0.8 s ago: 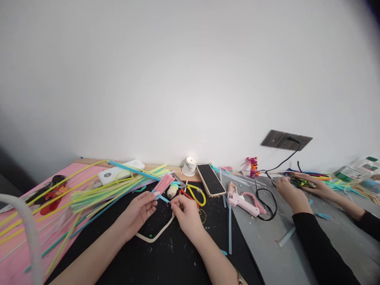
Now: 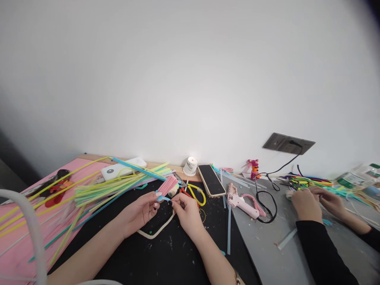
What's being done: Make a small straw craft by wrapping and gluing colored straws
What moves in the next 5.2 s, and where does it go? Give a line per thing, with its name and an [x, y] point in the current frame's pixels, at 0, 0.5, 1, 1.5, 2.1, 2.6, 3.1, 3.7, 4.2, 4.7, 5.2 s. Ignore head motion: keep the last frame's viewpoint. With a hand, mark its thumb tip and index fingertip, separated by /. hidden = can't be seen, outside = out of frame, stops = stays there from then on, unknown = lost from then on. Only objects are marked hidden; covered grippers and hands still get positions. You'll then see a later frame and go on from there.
pink pipe cleaner bundle: [167, 186] [168, 188] [167, 185] [166, 186] [166, 190] [166, 186] [165, 185] [168, 194] [171, 198] [172, 198] [178, 210]
long blue pipe cleaner: [166, 199] [166, 200] [167, 199] [164, 199] [165, 224] [172, 216] [178, 212] [202, 200] [204, 189] [202, 186] [200, 184]
left hand: [159, 195]/[158, 193] [160, 197]/[160, 196] [161, 195]/[158, 193] [156, 188]/[154, 184] [158, 187]/[157, 184] [157, 188]/[158, 184] [158, 187]/[158, 183] [163, 193]/[163, 190] [165, 198]/[166, 193] [166, 199]/[165, 194] [171, 205]/[170, 205]
right hand: [173, 202]/[172, 207] [172, 203]/[171, 208] [173, 203]/[171, 207] [170, 207]/[168, 202] [161, 221]/[155, 215] [164, 211]/[160, 210] [169, 207]/[166, 203] [176, 196]/[171, 195] [183, 190]/[179, 198] [181, 192]/[180, 192] [189, 186]/[190, 194]

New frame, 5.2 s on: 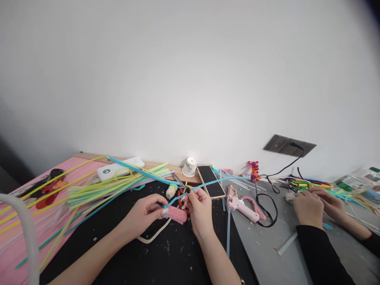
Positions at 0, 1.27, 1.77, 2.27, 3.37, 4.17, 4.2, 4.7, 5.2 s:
pink pipe cleaner bundle: [176, 214] [170, 195] stops
long blue pipe cleaner: [199, 187] [179, 172] [180, 171] [183, 174] [185, 175] [182, 173] stops
pink hot glue gun: [240, 205] [235, 201] hidden hidden [188, 203] [187, 204] stops
left hand: [169, 209]/[168, 208] [159, 192]/[160, 193] [161, 194]/[160, 193] [164, 200]/[162, 196] [166, 200]/[163, 196] [164, 198]/[162, 195] stops
right hand: [188, 189]/[189, 197] [243, 211]/[239, 199] unknown

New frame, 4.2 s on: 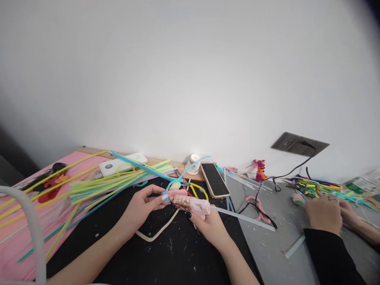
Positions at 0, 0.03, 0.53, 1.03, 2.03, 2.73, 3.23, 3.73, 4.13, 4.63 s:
long blue pipe cleaner: [186, 171] [186, 171] [185, 171] [185, 172] [187, 175] [192, 179] [186, 174] stops

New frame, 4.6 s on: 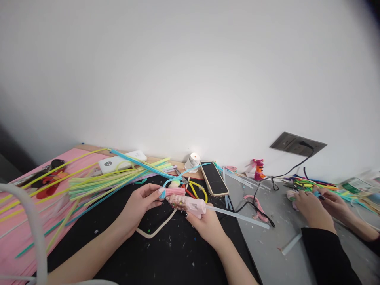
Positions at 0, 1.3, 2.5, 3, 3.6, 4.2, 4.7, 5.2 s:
pink pipe cleaner bundle: [174, 192] [173, 196] [176, 201] [178, 202] [176, 194] [174, 191] [178, 197] [177, 201]
long blue pipe cleaner: [185, 173] [187, 173] [189, 174] [190, 176] [183, 173] [183, 171] [186, 174] [202, 196]
pink hot glue gun: [189, 203] [193, 201] [195, 199] [197, 198] [223, 187] [244, 200] [246, 205] [246, 205]
left hand: [164, 189]/[164, 190] [168, 195]/[166, 193] [169, 199]/[168, 196] [169, 201]/[168, 198] [167, 192]/[165, 188] [164, 189]/[163, 185] [167, 197]/[169, 193] [167, 200]/[172, 199]
right hand: [187, 213]/[179, 206] [191, 209]/[181, 197] [192, 207]/[185, 201] [193, 205]/[190, 203] [219, 192]/[221, 188] [246, 207]/[247, 197] [233, 191]/[235, 180] [198, 196]/[190, 195]

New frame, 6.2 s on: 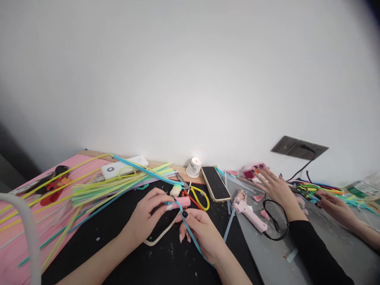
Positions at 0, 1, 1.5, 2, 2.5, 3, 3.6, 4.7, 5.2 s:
pink pipe cleaner bundle: [180, 203] [180, 204] [175, 196] [174, 191] [173, 191] [168, 186] stops
long blue pipe cleaner: [188, 229] [174, 212] [166, 204] [167, 203] [166, 201] [176, 219] [187, 229] stops
small cream and green craft piece: [176, 191] [176, 191] [176, 191] [176, 191] [176, 192] [176, 192] [195, 185] [186, 192] [184, 194]
left hand: [167, 202]/[174, 203] [171, 201]/[170, 194] [165, 193]/[164, 189] [161, 194]/[162, 186] [160, 194]/[161, 187] [156, 189]/[156, 184] stops
right hand: [184, 210]/[175, 221] [180, 220]/[176, 232] [172, 214]/[169, 220] [172, 210]/[167, 215] [174, 207]/[170, 214] [175, 198]/[178, 184] [190, 191]/[196, 177] [182, 198]/[185, 188] [182, 201]/[181, 189]

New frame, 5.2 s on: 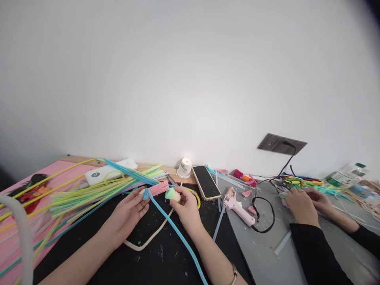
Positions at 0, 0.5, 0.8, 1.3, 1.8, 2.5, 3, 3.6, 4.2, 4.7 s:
long blue pipe cleaner: [177, 230] [177, 230] [179, 229] [181, 229] [180, 226] [166, 231] [167, 230] [176, 228] [180, 226] [183, 225]
small cream and green craft piece: [173, 195] [175, 190] [175, 190] [175, 191] [165, 202] [160, 201] [160, 201] hidden hidden hidden
left hand: [145, 194]/[146, 187] [144, 194]/[145, 188] [145, 192]/[145, 188] [145, 194]/[145, 188] [145, 193]/[145, 187] [148, 195]/[147, 188] [149, 196]/[151, 190] [152, 198]/[155, 192] stops
right hand: [172, 201]/[170, 190] [171, 197]/[173, 187] [173, 195]/[175, 187] [171, 197]/[174, 189] [167, 209]/[168, 196] [158, 214]/[158, 224] [159, 214]/[160, 221] [165, 207]/[163, 215] [166, 205]/[163, 212] [167, 204]/[163, 210]

